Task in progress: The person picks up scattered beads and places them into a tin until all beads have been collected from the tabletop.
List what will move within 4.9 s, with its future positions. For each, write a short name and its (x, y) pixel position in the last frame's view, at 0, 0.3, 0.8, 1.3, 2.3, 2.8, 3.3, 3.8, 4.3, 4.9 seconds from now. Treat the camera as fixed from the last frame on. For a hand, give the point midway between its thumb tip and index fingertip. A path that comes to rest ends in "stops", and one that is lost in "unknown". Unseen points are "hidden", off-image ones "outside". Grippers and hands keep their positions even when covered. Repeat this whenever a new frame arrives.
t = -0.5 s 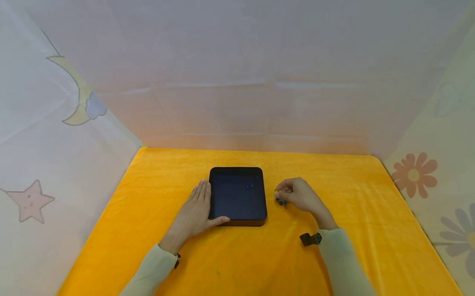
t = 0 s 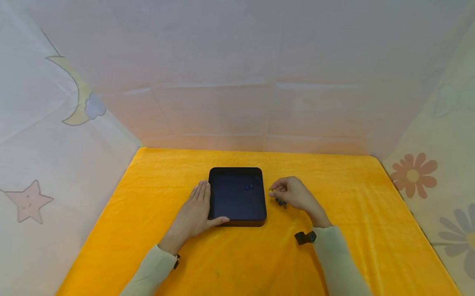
yellow glass bead: (271, 191) (266, 189) (259, 186) (250, 182) (239, 175) (231, 170) (228, 166) (236, 179) stops
right hand: (275, 194) (272, 192) (265, 189) (258, 188) (246, 183) (239, 178) (235, 177) (234, 175) (235, 176) (242, 176)

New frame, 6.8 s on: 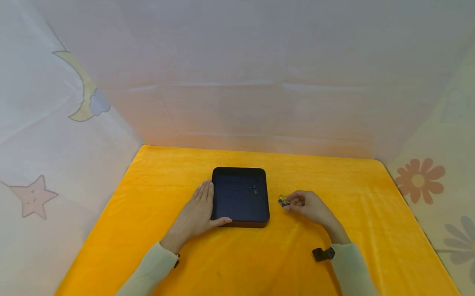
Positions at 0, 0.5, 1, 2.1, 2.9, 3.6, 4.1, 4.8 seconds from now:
amber glass bead: hidden (288, 210) (288, 210) (287, 210) (289, 209) (289, 206) (286, 202) (279, 194)
right hand: (292, 205) (294, 210) (294, 214) (292, 214) (294, 214) (295, 211) (292, 206) (285, 197)

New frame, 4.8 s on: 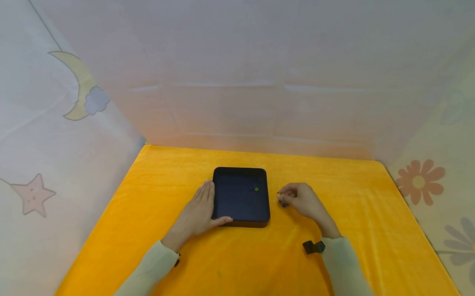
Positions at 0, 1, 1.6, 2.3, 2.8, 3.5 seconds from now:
amber glass bead: (278, 194) (267, 187) (259, 186) (254, 180) (248, 175) (245, 175)
right hand: (284, 197) (272, 191) (265, 188) (259, 183) (253, 178) (249, 178)

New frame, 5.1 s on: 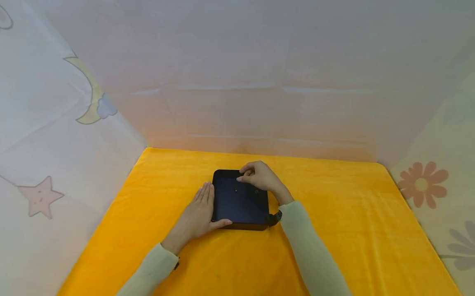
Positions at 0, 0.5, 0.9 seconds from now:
right hand: (244, 177) (259, 182) (280, 192)

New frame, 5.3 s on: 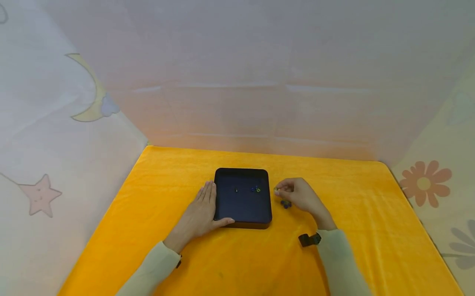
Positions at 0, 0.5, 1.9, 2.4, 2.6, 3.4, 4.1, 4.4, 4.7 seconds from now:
clear greenish glass bead: (276, 189) (268, 185) (250, 178) (248, 175) (246, 176) (262, 199) stops
right hand: (281, 192) (273, 187) (253, 180) (248, 178) (246, 177) (246, 172) (257, 175) (266, 181) (277, 186)

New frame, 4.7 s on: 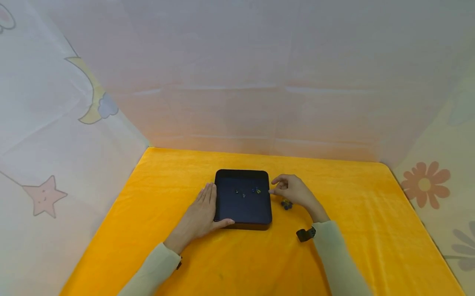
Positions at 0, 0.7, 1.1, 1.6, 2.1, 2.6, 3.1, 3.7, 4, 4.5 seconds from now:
dark blue glass bead: hidden hidden (290, 207) (290, 207) (290, 207) (291, 206) (291, 206) (291, 204) (290, 202) (287, 197)
right hand: (277, 188) (293, 206) (297, 210) (296, 211) (295, 211) (297, 212) (296, 211) (296, 208) (297, 206) (292, 201)

